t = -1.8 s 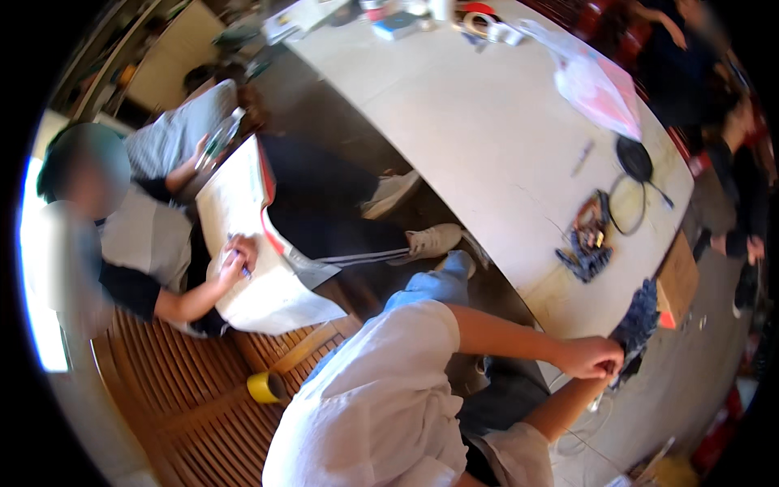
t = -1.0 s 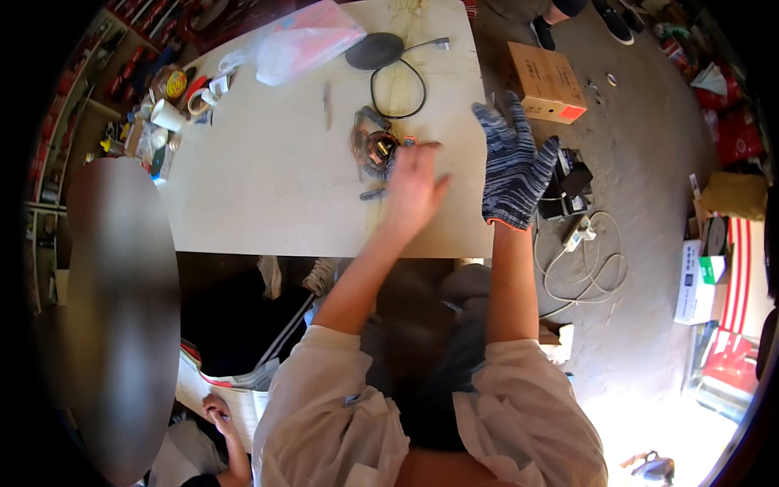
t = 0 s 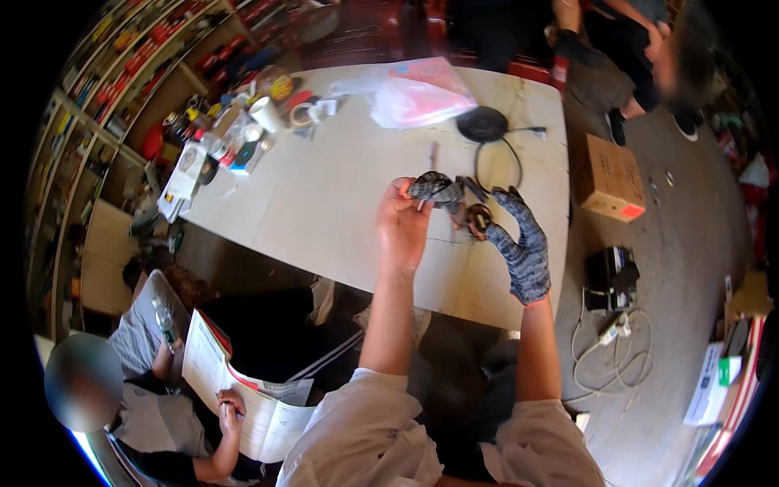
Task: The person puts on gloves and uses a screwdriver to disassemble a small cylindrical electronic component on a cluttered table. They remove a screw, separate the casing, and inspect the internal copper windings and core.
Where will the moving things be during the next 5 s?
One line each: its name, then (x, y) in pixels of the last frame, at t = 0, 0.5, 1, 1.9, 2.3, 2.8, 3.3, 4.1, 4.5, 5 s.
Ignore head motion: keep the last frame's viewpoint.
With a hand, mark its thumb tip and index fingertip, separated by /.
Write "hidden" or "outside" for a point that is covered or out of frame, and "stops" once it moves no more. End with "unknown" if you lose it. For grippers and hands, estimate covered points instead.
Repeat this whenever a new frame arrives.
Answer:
left hand: (408, 199)/(410, 184) (357, 187)/(368, 180) (395, 182)/(400, 179) (539, 250)/(552, 234) (537, 256)/(548, 238) (531, 260)/(538, 246) (528, 261)/(533, 256) (507, 221)/(501, 202) (453, 187)/(482, 176) (448, 182)/(466, 170)
right hand: (492, 228)/(500, 197) (401, 241)/(388, 229) (434, 216)/(440, 193) (541, 234)/(537, 226) (572, 221)/(566, 222) (549, 231)/(557, 231) (533, 250)/(532, 231) (508, 243)/(517, 218) (478, 255)/(479, 244) (465, 268)/(466, 254)

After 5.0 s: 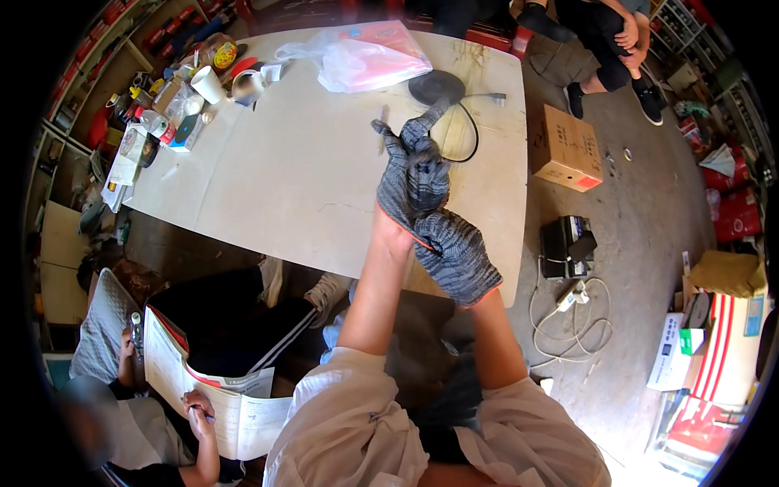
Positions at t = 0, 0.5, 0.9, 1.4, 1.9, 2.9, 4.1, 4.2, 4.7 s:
coil of copper wire: hidden hidden hidden hidden hidden hidden (405, 174) (403, 182) (359, 150)
left hand: (398, 149)/(419, 135) (397, 139)/(431, 121) (373, 151)/(395, 128) (332, 149)/(373, 121) (400, 148)/(461, 135) (331, 160)/(397, 114) (404, 173)/(385, 158) (399, 174)/(390, 163) (341, 144)/(339, 126)
right hand: (419, 242)/(419, 227) (406, 255)/(405, 245) (394, 270)/(394, 258) (382, 273)/(380, 262) (497, 208)/(492, 185) (417, 247)/(412, 221) (417, 213)/(423, 195) (422, 227)/(428, 209) (446, 211)/(447, 195)

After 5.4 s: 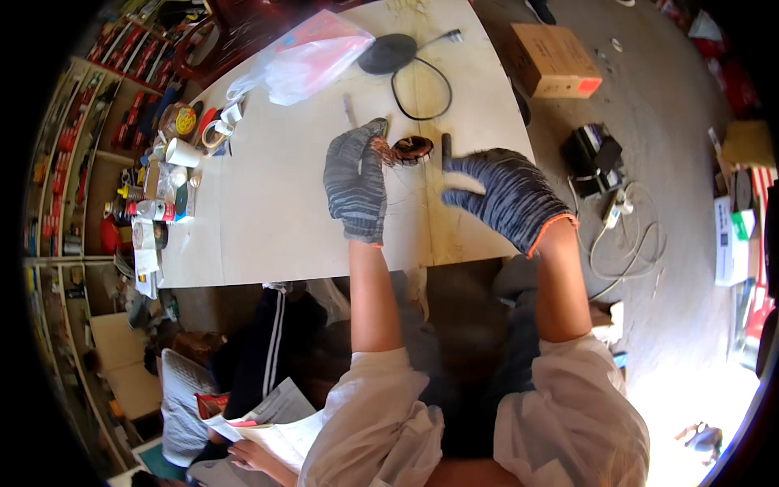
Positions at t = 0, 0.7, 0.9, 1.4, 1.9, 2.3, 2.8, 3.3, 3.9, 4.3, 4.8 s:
coil of copper wire: (381, 150) (368, 155) (375, 153) (417, 150) (483, 134) (484, 142) (477, 141) (451, 164) (468, 149) (475, 141) (480, 137)
left hand: (368, 146)/(370, 128) (357, 146)/(359, 130) (364, 148)/(367, 129) (411, 155)/(418, 129) (467, 166)/(462, 133) (455, 168)/(456, 145) (461, 173)/(446, 132) (446, 158)/(448, 123) (377, 142)/(432, 134) (484, 186)/(444, 115) (339, 162)/(405, 107)
right hand: (460, 193)/(465, 166) (312, 156)/(326, 137) (355, 147)/(375, 131) (417, 181)/(422, 150) (495, 128)/(480, 124) (500, 134)/(478, 129) (499, 128)/(478, 125) (455, 151)/(436, 139) (484, 136)/(464, 118) (493, 127)/(471, 113) (507, 140)/(490, 111)

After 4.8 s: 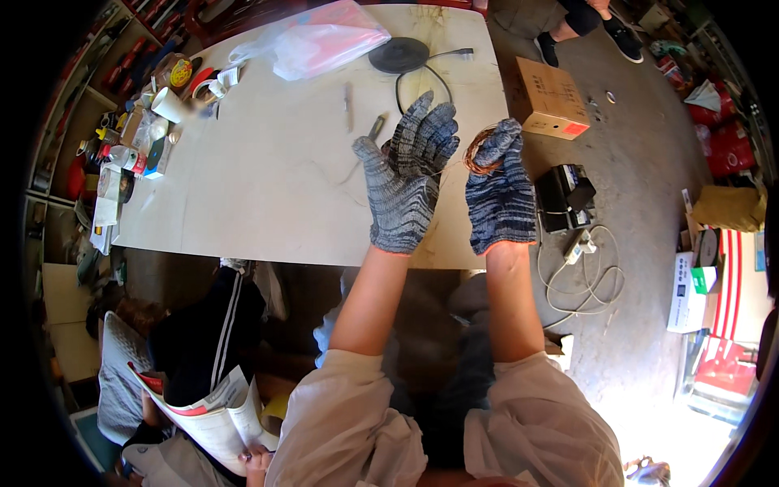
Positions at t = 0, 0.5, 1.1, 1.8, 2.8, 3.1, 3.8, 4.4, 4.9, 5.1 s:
coil of copper wire: (483, 151) (530, 159) (502, 150) (501, 158) (465, 185) (462, 178) (464, 172) (512, 170) (499, 168) (497, 169)
left hand: (354, 135)/(424, 104) (329, 135)/(355, 107) (450, 179)/(449, 152) (455, 237)/(444, 171) (475, 243)/(444, 125) (477, 224)/(440, 119) (467, 210)/(460, 141) (472, 213)/(472, 163) (469, 214)/(468, 157) (454, 197)/(453, 162)
right hand: (507, 159)/(499, 129) (523, 161)/(533, 136) (539, 153)/(527, 124) (546, 156)/(536, 131) (511, 165)/(480, 135) (482, 175)/(457, 141) (465, 199)/(447, 174) (537, 180)/(523, 155) (514, 174)/(498, 152) (532, 169)/(516, 154)

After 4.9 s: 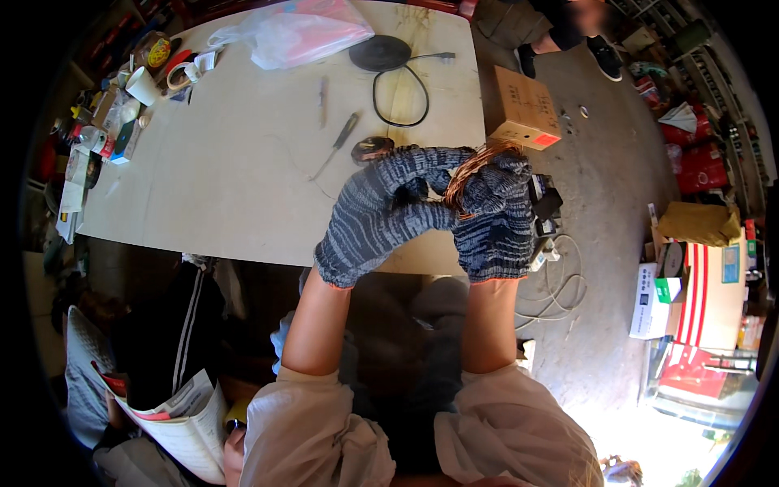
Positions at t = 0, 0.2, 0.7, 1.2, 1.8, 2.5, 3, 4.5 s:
coil of copper wire: (480, 175) (476, 176) (465, 168) (465, 165) (440, 181) (482, 164) (497, 170) (480, 168)
left hand: (449, 220)/(451, 162) (434, 202)/(435, 166) (415, 172)/(412, 163) (420, 176)/(415, 149) (401, 162)/(399, 147) (433, 194)/(440, 185) (416, 177)/(413, 145) (429, 203)/(434, 194)
right hand: (492, 182)/(478, 159) (512, 179)/(498, 163) (503, 162)/(484, 150) (488, 163)/(469, 141) (461, 167)/(437, 150) (502, 169)/(500, 150) (521, 173)/(523, 155) (488, 166)/(485, 143)

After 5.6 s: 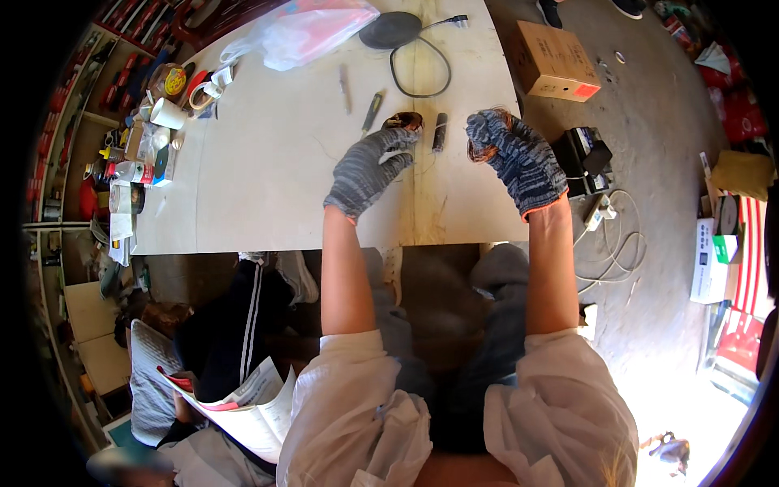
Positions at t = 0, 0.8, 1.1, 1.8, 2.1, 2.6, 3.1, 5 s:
coil of copper wire: (487, 138) (477, 188) (429, 212) (452, 140) (498, 136) (523, 155) (596, 145) (539, 114)
round motor stator with copper windings: (404, 125) (410, 122) (410, 122) (408, 129) (403, 121) (389, 119) (413, 131) (423, 146)
left hand: (402, 154)/(405, 136) (404, 154)/(398, 149) (420, 147)/(432, 129) (420, 147)/(396, 113) (416, 131)/(395, 115) (410, 121)/(397, 108) (405, 145)/(394, 92) (435, 176)/(430, 125)
right hand: (496, 128)/(482, 119) (480, 200)/(470, 196) (429, 224)/(422, 220) (459, 136)/(443, 126) (519, 129)/(502, 119) (554, 147)/(540, 131) (592, 144)/(611, 124) (548, 125)/(554, 106)

